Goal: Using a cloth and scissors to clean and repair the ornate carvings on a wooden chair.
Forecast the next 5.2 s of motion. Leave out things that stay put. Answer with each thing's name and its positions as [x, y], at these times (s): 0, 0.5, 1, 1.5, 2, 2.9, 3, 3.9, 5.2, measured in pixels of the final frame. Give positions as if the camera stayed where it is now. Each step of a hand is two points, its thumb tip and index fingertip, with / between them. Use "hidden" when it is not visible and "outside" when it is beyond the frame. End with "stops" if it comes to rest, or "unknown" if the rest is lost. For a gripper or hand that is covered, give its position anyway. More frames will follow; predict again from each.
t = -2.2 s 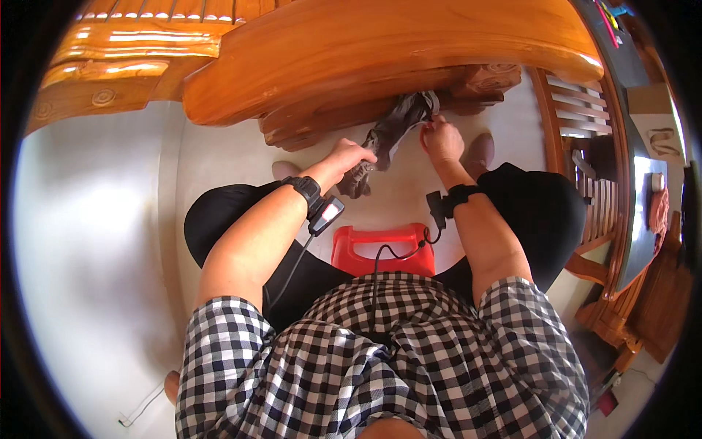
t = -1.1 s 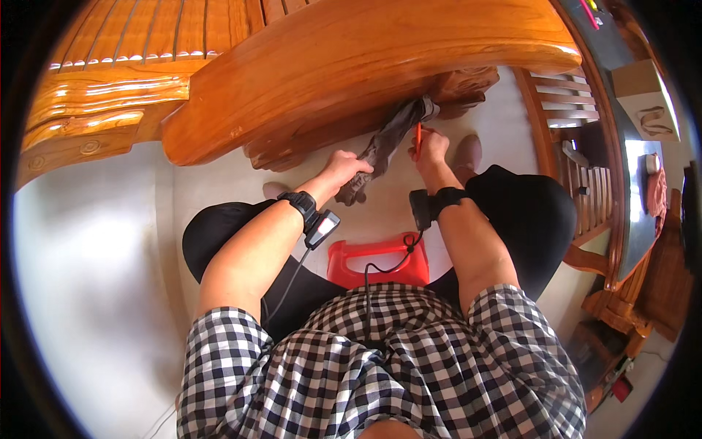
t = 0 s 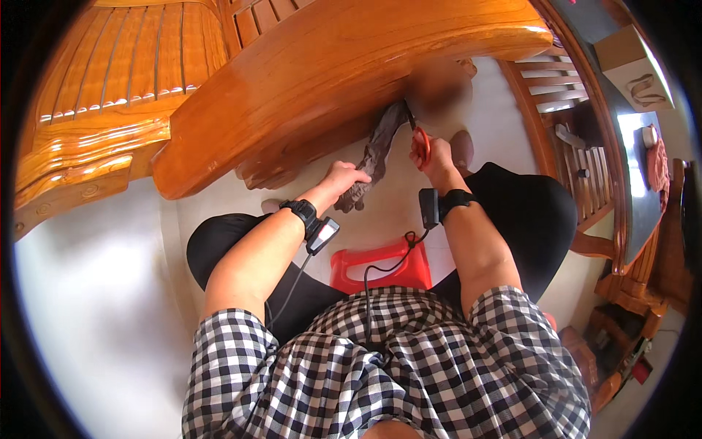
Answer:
grey-brown cleaning cloth: [378, 148] [372, 151] [382, 142] [392, 140] [396, 132] [401, 148] [402, 151] [397, 125] [397, 122]
orange-handled scissors: [419, 135] [403, 117] [440, 156] [433, 141] [419, 127] [409, 130] [412, 130] [408, 125] [443, 157]
left hand: [369, 181]/[365, 183] [358, 175]/[352, 178] [367, 163]/[361, 164] [394, 171]/[384, 165] [397, 177]/[400, 170] [403, 200]/[402, 197] [404, 200]/[404, 198] [397, 160]/[397, 158] [393, 111]/[396, 104]
right hand: [422, 136]/[417, 135] [413, 117]/[402, 116] [433, 140]/[444, 165] [421, 132]/[428, 143] [410, 118]/[407, 127] [405, 123]/[408, 129] [406, 123]/[410, 128] [410, 124]/[419, 114] [444, 160]/[446, 149]

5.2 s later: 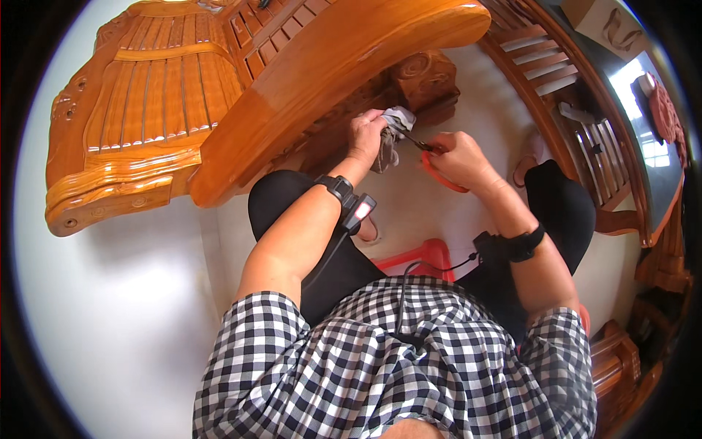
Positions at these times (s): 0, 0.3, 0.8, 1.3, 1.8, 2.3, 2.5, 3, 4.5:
grey-brown cleaning cloth: [393, 132] [398, 138] [413, 163] [427, 159] [428, 173] [429, 168] [428, 168] [412, 151] [393, 126]
orange-handled scissors: [432, 154] [471, 142] [446, 135] [465, 141] [463, 141] [455, 138] [457, 138] [454, 155] [438, 151]
left hand: [387, 123]/[390, 116] [382, 118]/[389, 119] [409, 133]/[426, 140] [412, 146]/[417, 145] [422, 150]/[415, 154] [418, 162]/[421, 153] [410, 146]/[413, 151] [394, 124]/[397, 129] [376, 120]/[392, 124]
right hand: [431, 156]/[435, 147] [467, 140]/[468, 135] [438, 142]/[446, 125] [459, 147]/[459, 135] [455, 144]/[457, 135] [449, 145]/[444, 135] [453, 145]/[451, 137] [449, 164]/[446, 151] [441, 154]/[433, 132]

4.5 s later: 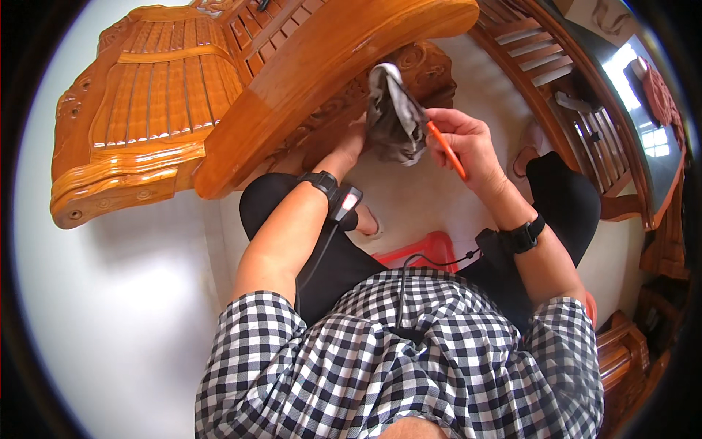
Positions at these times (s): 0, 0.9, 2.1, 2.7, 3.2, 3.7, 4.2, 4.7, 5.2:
grey-brown cleaning cloth: [394, 119] [393, 134] [407, 131] [402, 135] [395, 118] [394, 100] [404, 99] stops
orange-handled scissors: [437, 137] [413, 116] [432, 111] [413, 114] [424, 115] [437, 107] [435, 87] [447, 88] [431, 74]
left hand: [377, 113]/[392, 117] [396, 133]/[404, 136] [410, 136]/[415, 133] [406, 127]/[411, 128] [389, 105]/[395, 110] [384, 81]/[383, 86] [399, 79]/[397, 77] [392, 65]/[399, 64] [392, 80]/[393, 79]
right hand: [439, 139]/[431, 119] [409, 110]/[408, 111] [434, 113]/[439, 103] [416, 112]/[422, 104] [424, 124]/[434, 107] [434, 117]/[444, 100] [445, 85]/[445, 77] [455, 92]/[456, 76] [445, 74]/[446, 73]

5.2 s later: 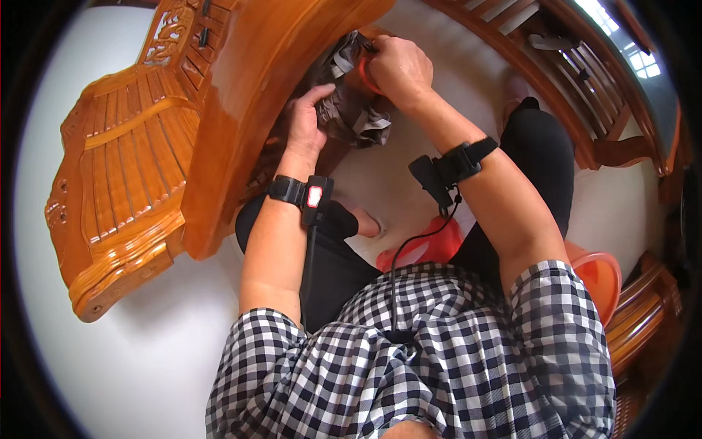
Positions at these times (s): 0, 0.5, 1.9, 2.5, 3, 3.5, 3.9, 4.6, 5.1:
grey-brown cleaning cloth: [351, 104] [343, 111] [344, 117] [348, 125] [355, 113] [364, 125] [358, 125] [353, 112] [359, 140]
orange-handled scissors: [366, 66] [366, 85] [373, 112] [361, 97] [364, 83] [359, 91] [357, 89] [374, 78] [365, 110]
left hand: [327, 89]/[329, 86] [311, 85]/[314, 79] [314, 103]/[318, 96] [326, 108]/[331, 99] [345, 99]/[349, 95] [350, 98]/[359, 93] [347, 96]/[355, 88] [346, 98]/[351, 86] [353, 126]/[360, 115]
right hand: [381, 61]/[383, 58] [368, 87]/[369, 72] [365, 108]/[366, 108] [366, 97]/[359, 90] [358, 75]/[356, 80] [367, 90]/[357, 84] [364, 89]/[365, 73] [379, 76]/[378, 64] [371, 115]/[371, 103]

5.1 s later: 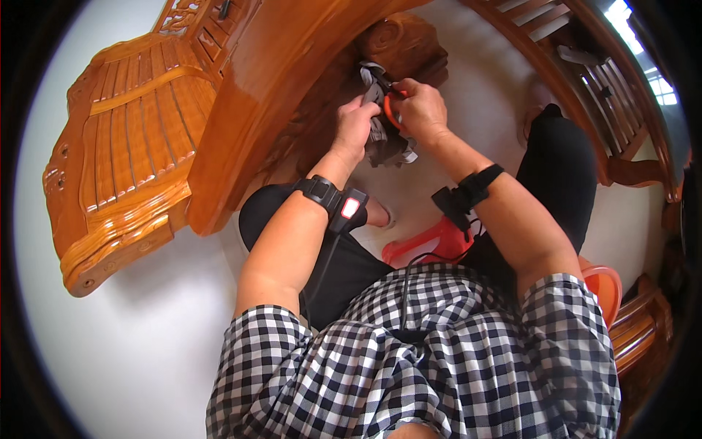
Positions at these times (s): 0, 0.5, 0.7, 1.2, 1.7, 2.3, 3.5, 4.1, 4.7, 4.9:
grey-brown cleaning cloth: [383, 126] [386, 122] [392, 124] [380, 145] [394, 134] [394, 134] [411, 57] [406, 20] [404, 19] [433, 51]
orange-handled scissors: [392, 97] [403, 103] [415, 98] [413, 56] [278, 32] stops
left hand: [378, 111]/[386, 101] [383, 116]/[388, 107] [389, 118]/[397, 111] [381, 120]/[382, 122] [392, 117]/[400, 112] [373, 145]/[371, 124] [259, 159]/[229, 108] [258, 161]/[228, 108] [259, 161]/[227, 108] [252, 162]/[219, 111]
right hand: [398, 102]/[398, 90] [406, 107]/[408, 94] [422, 102]/[423, 90] [428, 81]/[398, 47] [290, 21]/[284, 15] [405, 106]/[399, 97] [411, 36]/[416, 41] [403, 21]/[409, 20] [402, 24]/[405, 21] [372, 23]/[367, 18]

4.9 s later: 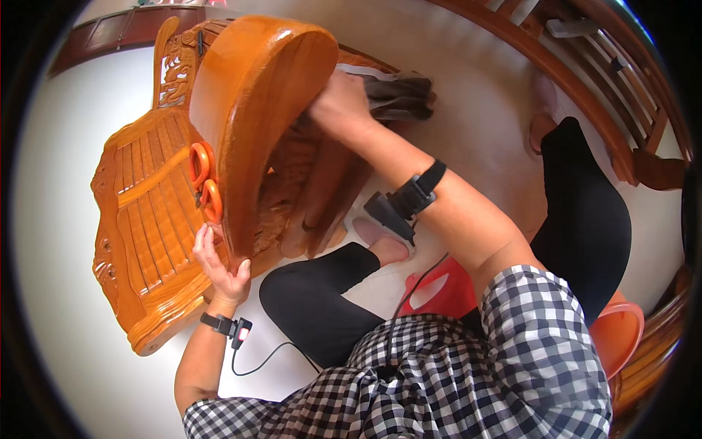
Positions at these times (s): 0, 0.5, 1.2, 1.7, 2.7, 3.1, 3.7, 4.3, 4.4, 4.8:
grey-brown cleaning cloth: [395, 95] [403, 61] [428, 99] [430, 92] [412, 135] [438, 117] [400, 158] [398, 136] [403, 126] [430, 98]
right hand: [317, 92]/[314, 84] [392, 61]/[392, 60] [407, 113]/[419, 97] [413, 106]/[423, 89] [396, 138]/[411, 130] [439, 97]/[438, 94] [402, 140]/[403, 136] [393, 138]/[407, 123] [402, 126]/[412, 115] [415, 114]/[423, 109]

